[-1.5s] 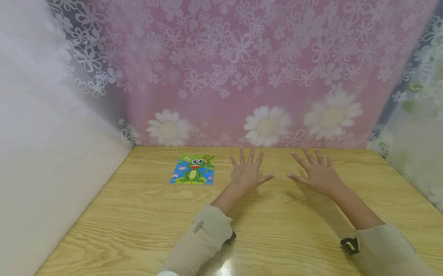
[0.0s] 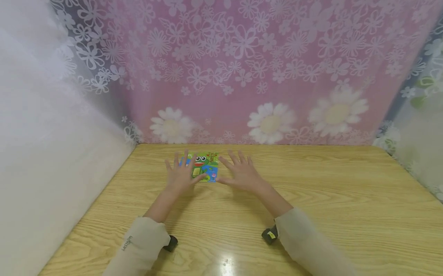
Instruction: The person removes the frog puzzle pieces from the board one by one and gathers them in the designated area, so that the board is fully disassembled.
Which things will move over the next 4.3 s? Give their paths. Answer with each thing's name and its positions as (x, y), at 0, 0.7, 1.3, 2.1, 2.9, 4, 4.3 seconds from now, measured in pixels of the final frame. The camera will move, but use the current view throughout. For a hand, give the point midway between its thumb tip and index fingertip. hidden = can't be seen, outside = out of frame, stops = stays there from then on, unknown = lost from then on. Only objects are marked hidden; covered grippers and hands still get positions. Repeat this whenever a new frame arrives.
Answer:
frog puzzle board: (199, 167) (198, 167) (198, 167) (200, 171) (206, 177) (213, 185) (217, 189)
green and blue puzzle piece: hidden (189, 156) (189, 157) (189, 160) (194, 165) (200, 172) (203, 175)
frog eyes puzzle piece: (201, 158) (200, 158) (200, 158) (201, 161) (206, 166) (215, 174) (218, 177)
apple tree puzzle piece: (213, 158) (213, 157) (212, 157) (213, 160) (219, 165) (228, 173) (232, 176)
left hand: (206, 164) (194, 167) (195, 170) (196, 175) (202, 182) (209, 191) unknown
right hand: (222, 167) (212, 171) (213, 174) (217, 178) (225, 185) (234, 195) (237, 199)

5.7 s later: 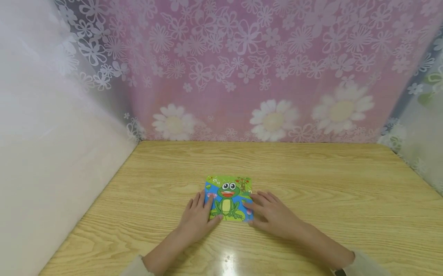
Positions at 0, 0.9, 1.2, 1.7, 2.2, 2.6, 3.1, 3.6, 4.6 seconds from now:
green and blue puzzle piece: (214, 182) (213, 183) (213, 183) (213, 182) (213, 182) (214, 182) (214, 182) (216, 182) (230, 178)
left hand: (222, 204) (215, 195) (215, 194) unknown
right hand: (251, 212) (224, 188) (220, 183) (220, 182) (220, 181) (223, 180) (220, 183) (219, 182) (234, 177)

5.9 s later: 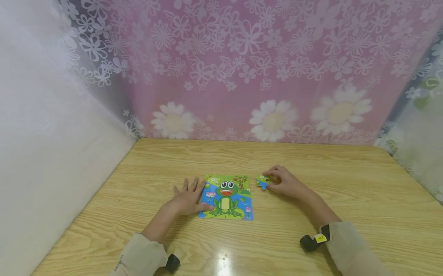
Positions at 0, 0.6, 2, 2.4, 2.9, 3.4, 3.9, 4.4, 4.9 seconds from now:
right hand: (268, 180) (269, 181) (242, 181) (232, 182) stops

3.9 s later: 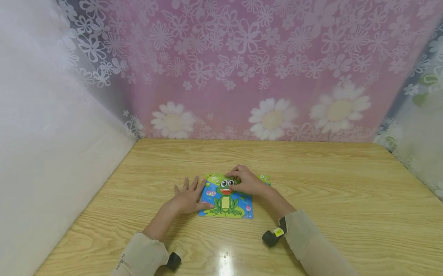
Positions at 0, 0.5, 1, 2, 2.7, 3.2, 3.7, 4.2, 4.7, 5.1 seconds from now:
frog eyes puzzle piece: (227, 182) (227, 181) (227, 181) (230, 181) (255, 177) (276, 176) (283, 178) stops
right hand: (231, 181) (231, 181) (231, 181) (233, 180) (259, 176) (280, 175) (288, 177) stops

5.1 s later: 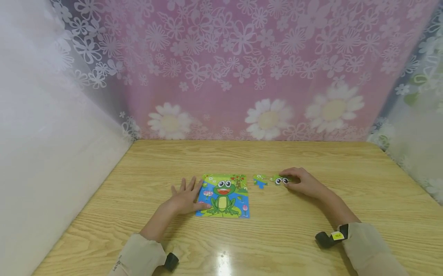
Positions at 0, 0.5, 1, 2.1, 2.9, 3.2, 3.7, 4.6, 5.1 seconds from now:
apple tree puzzle piece: (239, 182) (239, 182) (239, 182) (239, 182) (239, 181) (240, 181) (241, 181) (247, 178) (264, 176)
right hand: (286, 179) (286, 179) (285, 179) (240, 181) (240, 180) (240, 180) (240, 183) (249, 177) (267, 177)

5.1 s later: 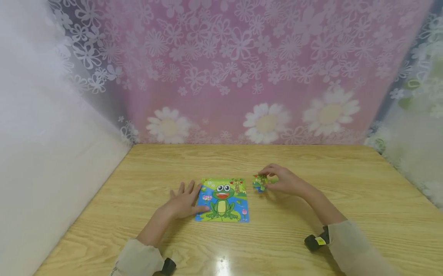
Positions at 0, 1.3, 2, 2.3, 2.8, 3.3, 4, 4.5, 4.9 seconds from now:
apple tree puzzle piece: (262, 179) (303, 181) stops
right hand: (265, 180) (308, 178) (306, 182) (306, 181) (296, 174) (258, 180) (220, 192) (216, 197) (216, 194)

